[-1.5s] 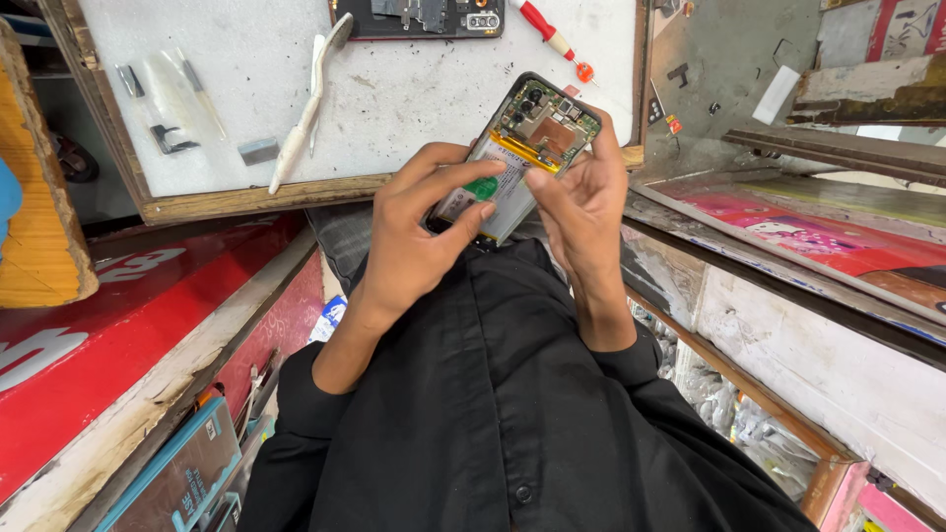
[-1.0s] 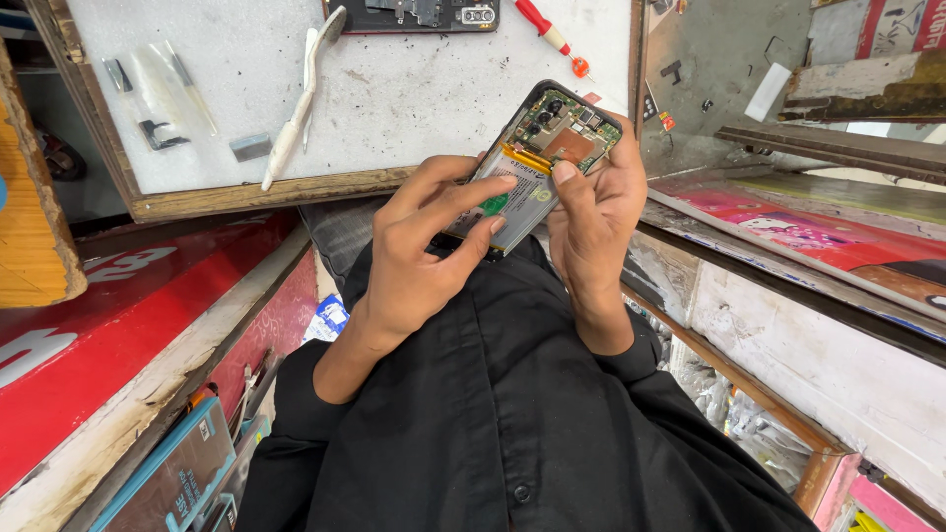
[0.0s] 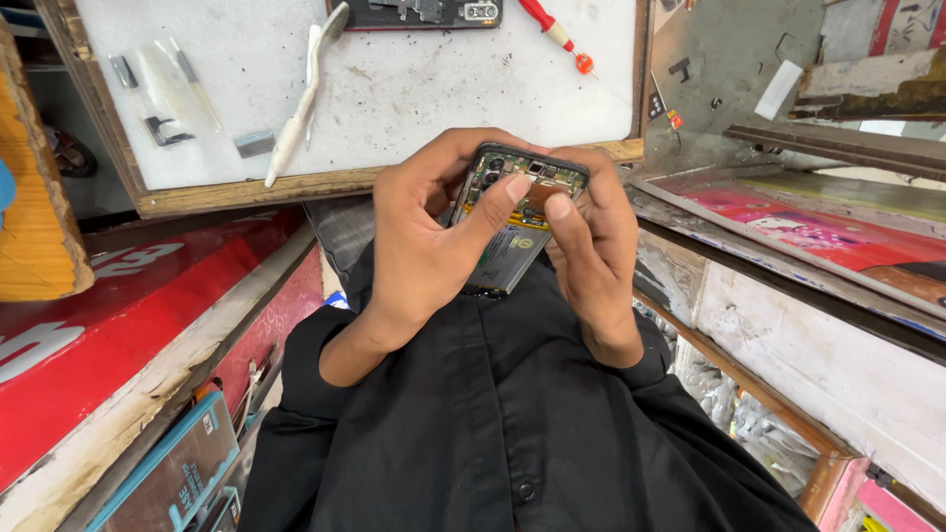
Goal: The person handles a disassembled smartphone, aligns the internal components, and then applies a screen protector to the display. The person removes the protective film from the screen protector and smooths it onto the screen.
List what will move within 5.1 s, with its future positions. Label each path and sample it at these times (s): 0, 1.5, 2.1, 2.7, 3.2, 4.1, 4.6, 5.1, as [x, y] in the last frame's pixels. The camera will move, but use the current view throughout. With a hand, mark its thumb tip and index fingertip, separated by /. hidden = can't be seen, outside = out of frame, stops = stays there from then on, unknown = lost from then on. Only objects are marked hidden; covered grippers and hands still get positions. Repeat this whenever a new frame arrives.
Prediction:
left hand: [524, 181]/[522, 156] [533, 195]/[524, 131] [532, 188]/[528, 118] [532, 186]/[515, 132] [533, 193]/[514, 138] [481, 207]/[492, 125] [487, 204]/[491, 121] [485, 196]/[488, 126]
right hand: [560, 200]/[548, 169] [562, 173]/[545, 146] [565, 172]/[547, 139] [551, 188]/[547, 138] [548, 186]/[543, 145] [559, 193]/[543, 159] [559, 201]/[546, 165] [557, 193]/[542, 161]

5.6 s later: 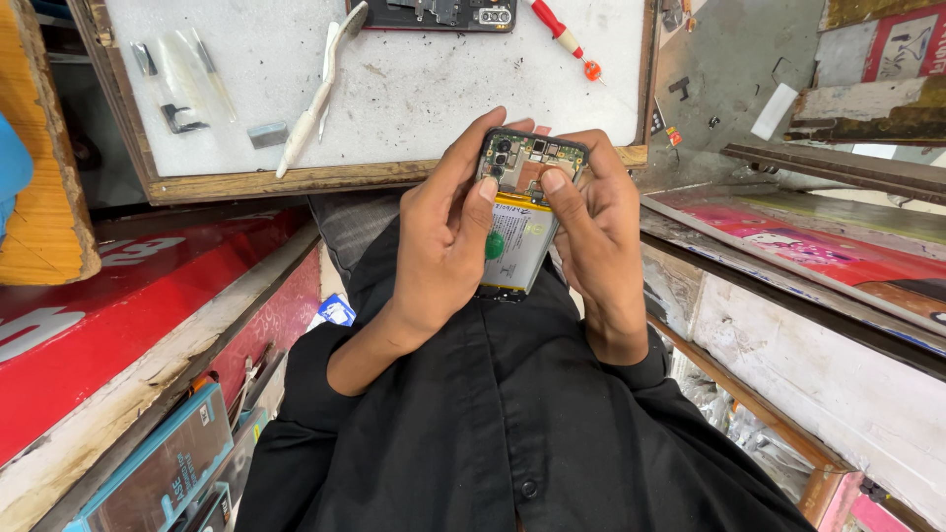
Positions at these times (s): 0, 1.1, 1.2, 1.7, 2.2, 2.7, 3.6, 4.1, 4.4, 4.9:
opened smartphone with exposed battery: [520, 211] [520, 215] [521, 217] [516, 217] [508, 226] [505, 218] [535, 177] [558, 218] stops
left hand: [491, 177]/[495, 115] [499, 180]/[511, 124] [501, 181]/[513, 130] [508, 188]/[509, 121] [515, 175]/[505, 157] [503, 164]/[500, 142] [506, 204]/[498, 165] [521, 240]/[526, 220] [518, 250]/[526, 239] [520, 251]/[527, 238]
right hand: [551, 174]/[548, 156] [554, 183]/[554, 167] [552, 179]/[552, 174] [549, 181]/[549, 168] [532, 191]/[530, 172] [529, 175]/[530, 160] [579, 138]/[573, 112] [614, 161]/[600, 139] [598, 162]/[579, 152] [593, 160]/[575, 156]

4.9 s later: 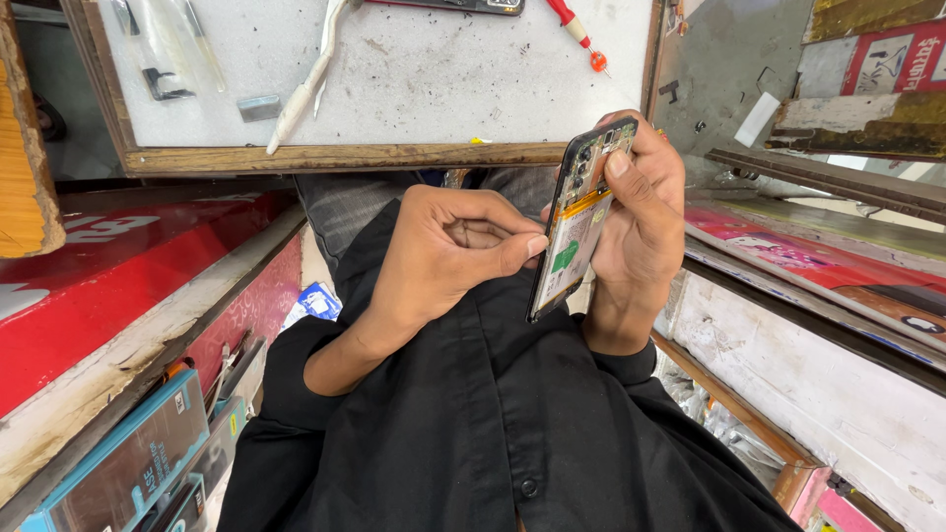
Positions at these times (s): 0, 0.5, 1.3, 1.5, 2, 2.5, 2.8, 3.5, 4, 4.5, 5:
opened smartphone with exposed battery: [579, 217] [580, 216] [579, 214] [578, 214] [579, 214] [576, 214] [576, 213] [576, 212] [576, 213] [578, 174] [552, 150]
left hand: [534, 245]/[541, 232] [536, 241]/[540, 231] [532, 237]/[536, 231] [531, 235]/[536, 229] [530, 235]/[536, 230] [527, 233]/[532, 227] [526, 234]/[532, 228] [525, 230]/[531, 227] [525, 231]/[530, 226] [544, 218]/[531, 187] [533, 184]/[519, 154]
right hand: [618, 155]/[595, 149] [620, 156]/[598, 144] [617, 154]/[598, 149] [614, 151]/[599, 140] [615, 154]/[598, 142] [613, 159]/[597, 141] [611, 155]/[592, 141] [612, 153]/[591, 133] [612, 152]/[590, 132] [618, 132]/[610, 119] [587, 117]/[598, 108]

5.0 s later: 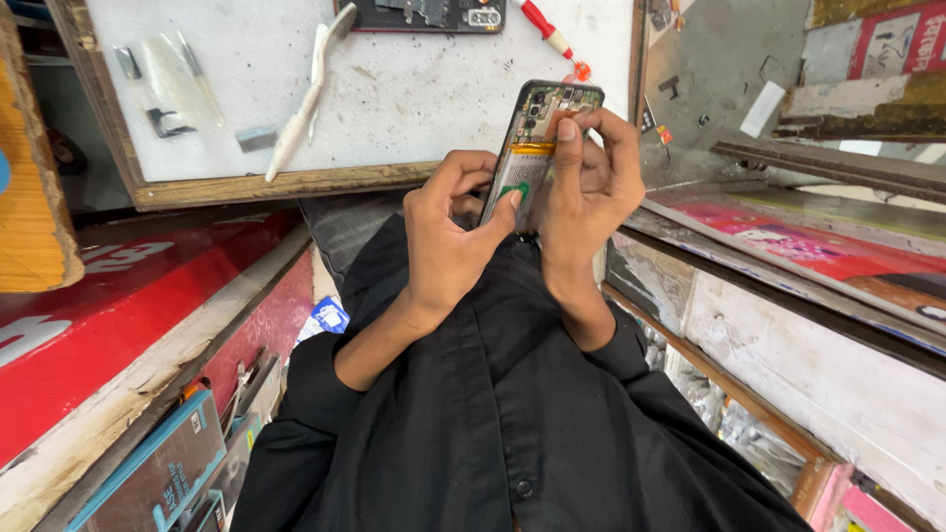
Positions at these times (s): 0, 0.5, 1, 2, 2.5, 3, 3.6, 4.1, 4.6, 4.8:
opened smartphone with exposed battery: [535, 160] [560, 123] [560, 165] [575, 143] [600, 138] [563, 154] [570, 198] [539, 224] [541, 271] [540, 260]
yellow rubber band: hidden hidden hidden hidden hidden [525, 122] [435, 138] [512, 250] [548, 281] [545, 261]
left hand: [518, 193]/[502, 165] [541, 211]/[547, 167] [506, 132]/[506, 101] [582, 6]/[572, 6] outside [515, 121]/[508, 122] [461, 170]/[477, 100] [543, 313]/[542, 190] [538, 344]/[567, 250] [536, 311]/[549, 238]
right hand: [567, 126]/[577, 117] [552, 170]/[570, 84] [595, 200]/[531, 138] [595, 145]/[599, 102] [625, 136]/[637, 63] [583, 149]/[576, 86] [595, 191]/[588, 121] [531, 248]/[543, 202] [528, 266]/[541, 257] [525, 254]/[544, 241]

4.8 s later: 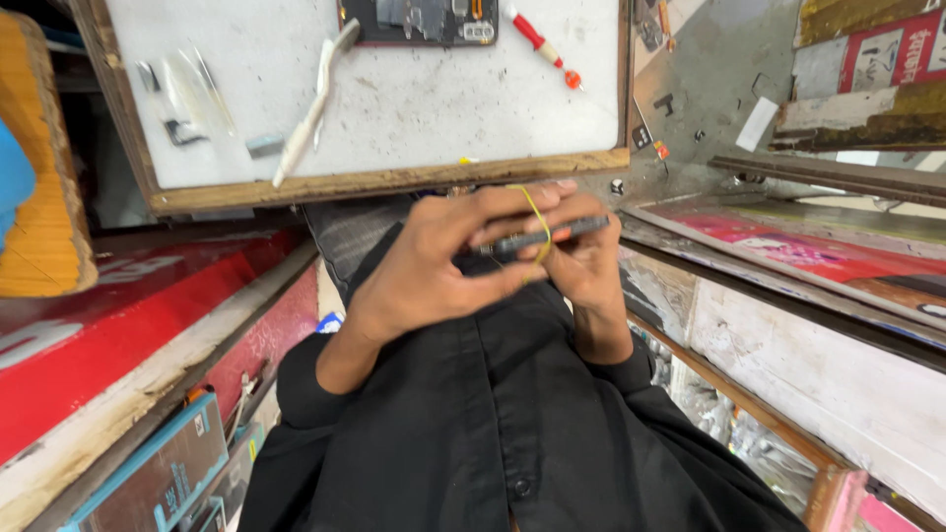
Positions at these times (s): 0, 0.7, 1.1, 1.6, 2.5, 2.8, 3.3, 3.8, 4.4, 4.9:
opened smartphone with exposed battery: [540, 236] [576, 120] [553, 105] [516, 128] [498, 82] [496, 46] [638, 69] [613, 64] [643, 70] [682, 85]
yellow rubber band: [542, 226] [572, 117] [549, 96] [513, 122] [501, 73] [506, 40] [637, 65] [615, 60] [646, 70] [682, 88]
black phone back cover: [417, 16] [417, 16] [417, 16] [417, 16] [417, 16] [417, 16] [417, 16] outside outside outside
white toothbrush: [318, 102] [318, 102] [318, 102] [341, 103] [230, 35] stops
red screwdriver: [545, 49] [545, 49] [545, 49] [545, 49] [545, 49] [545, 49] [545, 49] [545, 49] outside [558, 33]
left hand: [535, 279]/[545, 201] [506, 188]/[513, 175] [497, 183]/[500, 165] [367, 183]/[359, 161] [464, 158]/[461, 148] [435, 88]/[442, 79] [368, 101]/[356, 45] [426, 21]/outside [458, 87]/[382, 18] [478, 115]/[452, 51]
right hand: [525, 238]/[543, 225] [627, 115]/[617, 64] [540, 130]/[522, 89] [518, 145]/[492, 108] [531, 90]/[502, 78] [500, 66]/[500, 64] [662, 48]/[603, 76] [705, 29]/[560, 43] [730, 42]/[593, 24] [727, 74]/[635, 49]

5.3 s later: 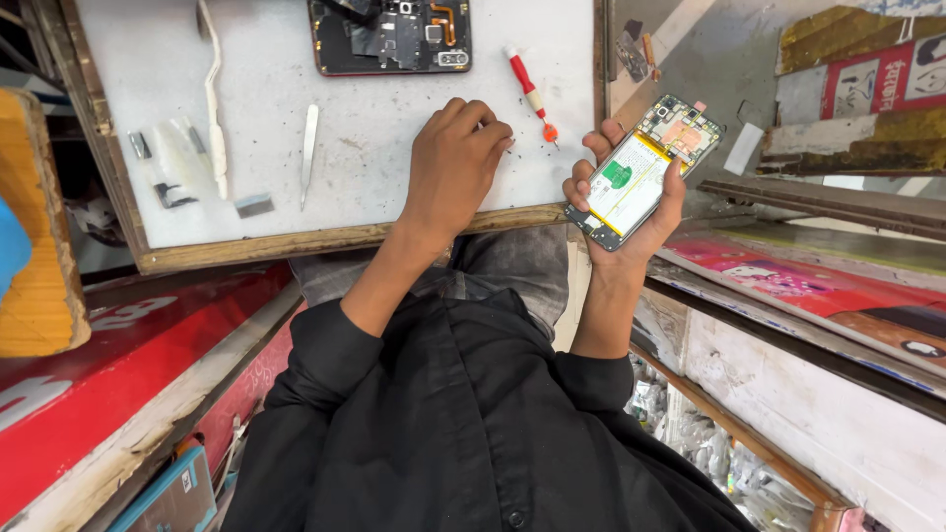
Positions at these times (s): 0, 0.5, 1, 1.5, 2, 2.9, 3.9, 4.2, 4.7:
opened smartphone with exposed battery: [641, 173] [643, 174] [638, 184] [639, 179] [625, 156] [595, 147] [334, 84] [316, 116] [541, 169]
yellow rubber band: [645, 174] [646, 175] [641, 187] [642, 182] [626, 160] [589, 151] [334, 87] hidden hidden
white toothbrush: [211, 98] [211, 98] [211, 98] [211, 98] [211, 98] [198, 101] [197, 91] [189, 100] [189, 100]
silver tweezers: [309, 152] [309, 152] [309, 152] [309, 152] [323, 150] [177, 110] [149, 80] stops
red screwdriver: [532, 96] [532, 96] [532, 96] [532, 96] [532, 96] [526, 90] [282, 101] [242, 122] [242, 122]
left hand: [505, 146]/[507, 139] [433, 103]/[425, 104] [313, 87]/[299, 52] [520, 222]/[510, 168] [304, 176]/[302, 178] [235, 138]/[236, 146] [245, 231]/[237, 208] [148, 149]/[145, 149] [154, 111]/[150, 104]
right hand: [683, 166]/[609, 129] [682, 167]/[612, 136] [671, 178]/[608, 140] [664, 176]/[608, 135] [627, 165]/[588, 111] [570, 173]/[561, 103] [323, 77]/[289, 55] [304, 92]/[269, 80] [562, 157]/[517, 97]

